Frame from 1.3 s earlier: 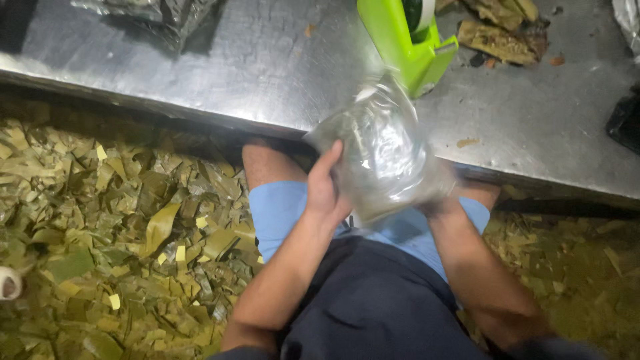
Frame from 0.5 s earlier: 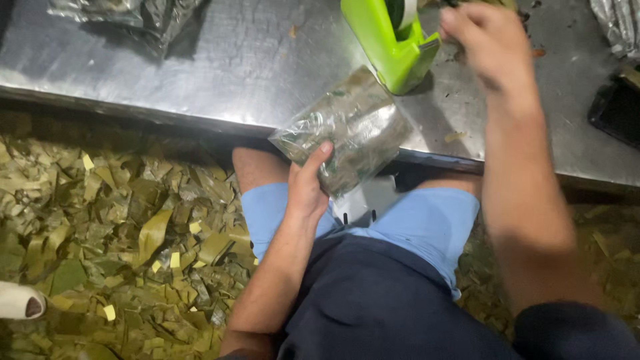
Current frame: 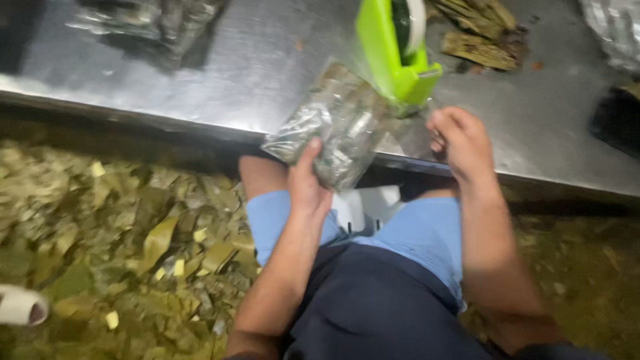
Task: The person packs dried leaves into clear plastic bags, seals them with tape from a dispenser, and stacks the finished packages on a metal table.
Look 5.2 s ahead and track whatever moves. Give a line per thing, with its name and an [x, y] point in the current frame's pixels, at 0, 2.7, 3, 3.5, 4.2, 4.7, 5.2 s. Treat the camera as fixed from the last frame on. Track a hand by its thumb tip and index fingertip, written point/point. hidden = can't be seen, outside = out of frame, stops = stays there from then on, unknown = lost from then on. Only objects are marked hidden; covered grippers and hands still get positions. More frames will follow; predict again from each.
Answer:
clear plastic bag of dried leaves: [330, 125] outside stops
clear plastic bag of dried leaves: hidden hidden [382, 85] [291, 88] [297, 85] [291, 87] [296, 94]
left hand: [311, 134]/[314, 119] [566, 96]/[551, 11] [379, 118]/[365, 83] [279, 150]/[286, 122] [274, 154]/[289, 129] [273, 164]/[282, 147] [265, 158]/[274, 134]

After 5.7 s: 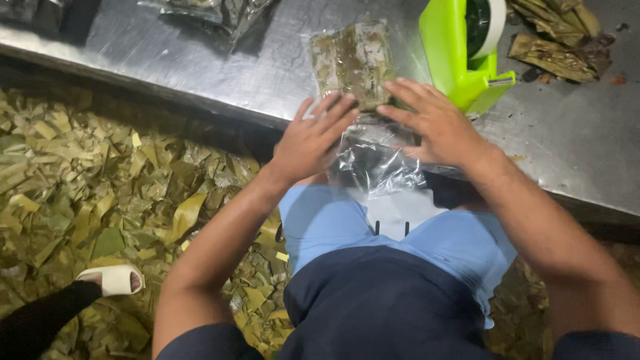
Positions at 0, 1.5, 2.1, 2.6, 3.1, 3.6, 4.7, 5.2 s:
clear plastic bag of dried leaves: [355, 85] [359, 103] [349, 88] [370, 74] [363, 58] [363, 60] [425, 138] [396, 145]
left hand: [341, 143]/[355, 115] [346, 160]/[365, 139] [330, 163]/[343, 141] [334, 71]/[338, 81] [324, 32]/[327, 26] [358, 41]/[329, 23] [369, 143]/[372, 118] [386, 144]/[381, 126]
right hand: [395, 152]/[378, 114] [404, 156]/[377, 135] [409, 131]/[381, 128] [398, 40]/[397, 56] [390, 17]/[393, 34] [380, 21]/[390, 30] [454, 152]/[452, 122] [493, 36]/[491, 51]

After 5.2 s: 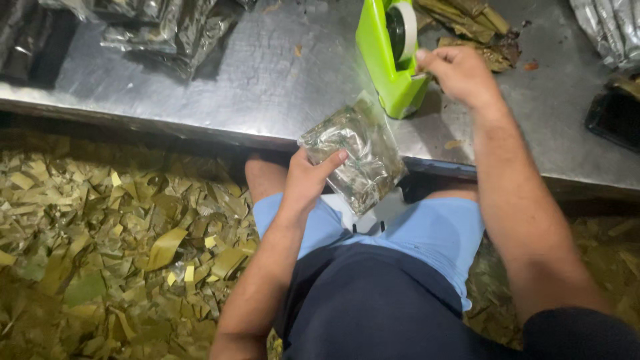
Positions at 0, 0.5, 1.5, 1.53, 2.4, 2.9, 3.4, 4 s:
clear plastic bag of dried leaves: [354, 153] [354, 147] [337, 150] [338, 150] [334, 148] [327, 153] [332, 156] [335, 175]
left hand: [344, 153]/[339, 137] [348, 149]/[339, 136] [328, 146]/[319, 132] [328, 147]/[318, 132] [319, 151]/[311, 132] [313, 157]/[307, 134] [312, 157]/[307, 134] [313, 162]/[320, 143]
right hand: [426, 52]/[427, 65] [390, 157]/[392, 161] [410, 135]/[410, 142] [403, 141]/[404, 149] [426, 120]/[428, 129] [386, 162]/[397, 170] [431, 91]/[434, 101] [379, 177]/[399, 173]

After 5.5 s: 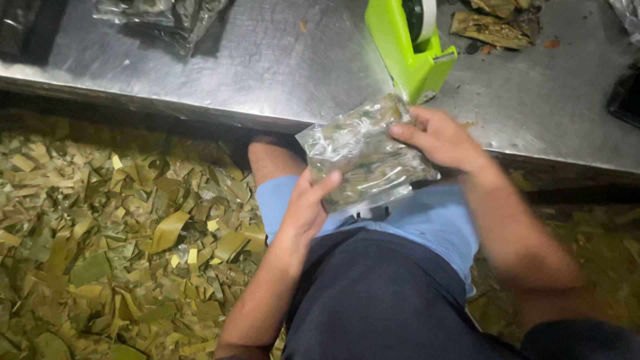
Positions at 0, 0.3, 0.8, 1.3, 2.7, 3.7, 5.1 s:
clear plastic bag of dried leaves: [365, 153] [357, 136] [343, 107] [349, 121] [358, 138] outside outside
left hand: [332, 175]/[338, 147] [336, 156]/[335, 135] [337, 137]/[331, 115] [333, 150]/[344, 130] [304, 155]/[306, 133] outside [485, 107]/[470, 39]
right hand: [404, 124]/[395, 116] [452, 22]/[445, 38] [443, 119]/[443, 130] [393, 151]/[394, 156] [380, 190]/[375, 166] [519, 132]/[515, 108] outside

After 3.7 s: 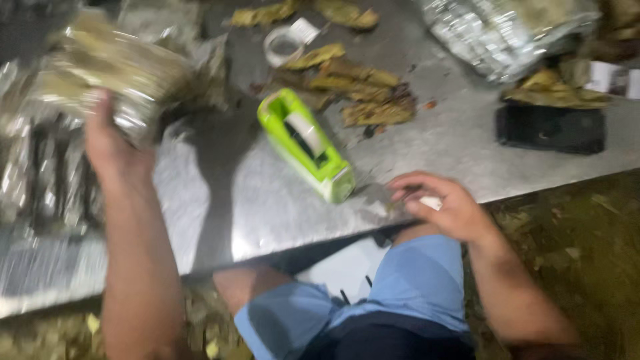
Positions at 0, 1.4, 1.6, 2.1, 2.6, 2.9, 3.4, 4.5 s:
clear plastic bag of dried leaves: [112, 78] [60, 145] hidden hidden hidden hidden hidden hidden
clear plastic bag of dried leaves: hidden [400, 149] [300, 255] [228, 176] [229, 220] [225, 211] [236, 230] [241, 225]
left hand: [111, 106]/[118, 92] [347, 235]/[312, 178] [300, 249]/[272, 223] [212, 237]/[202, 220] [240, 274]/[237, 244] [234, 273]/[240, 251] [221, 263]/[233, 264] [237, 230]/[226, 208]
right hand: [410, 201]/[399, 179] [464, 30]/outside [324, 246]/[287, 198] [319, 119]/[284, 148] [298, 258]/[262, 225] [289, 235]/[255, 236] [273, 202]/[279, 216] [246, 192]/[252, 181]

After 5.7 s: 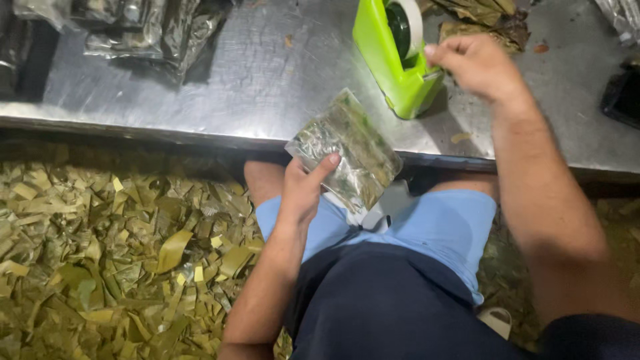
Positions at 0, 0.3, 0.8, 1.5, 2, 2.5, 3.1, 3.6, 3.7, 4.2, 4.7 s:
clear plastic bag of dried leaves: [345, 152] [346, 140] [342, 143] [339, 140] [338, 150] [336, 150] [333, 152] [335, 156] [321, 155] [340, 154] [340, 155]
left hand: [333, 155]/[328, 138] [339, 150]/[334, 134] [335, 150]/[328, 134] [328, 147]/[323, 132] [326, 159]/[317, 138] [328, 161]/[317, 136] [317, 161]/[310, 138] [319, 167]/[311, 140] [310, 164]/[304, 140] [326, 169]/[319, 142] [334, 175]/[325, 145]
right hand: [435, 42]/[433, 55] [437, 119]/[437, 123] [411, 168]/[429, 177] [396, 195]/[412, 188] [449, 78]/[449, 86] [385, 158]/[390, 168] [456, 79]/[454, 87] [382, 159]/[396, 168] [387, 170]/[405, 179] [411, 151]/[412, 166] [382, 159]/[396, 167]

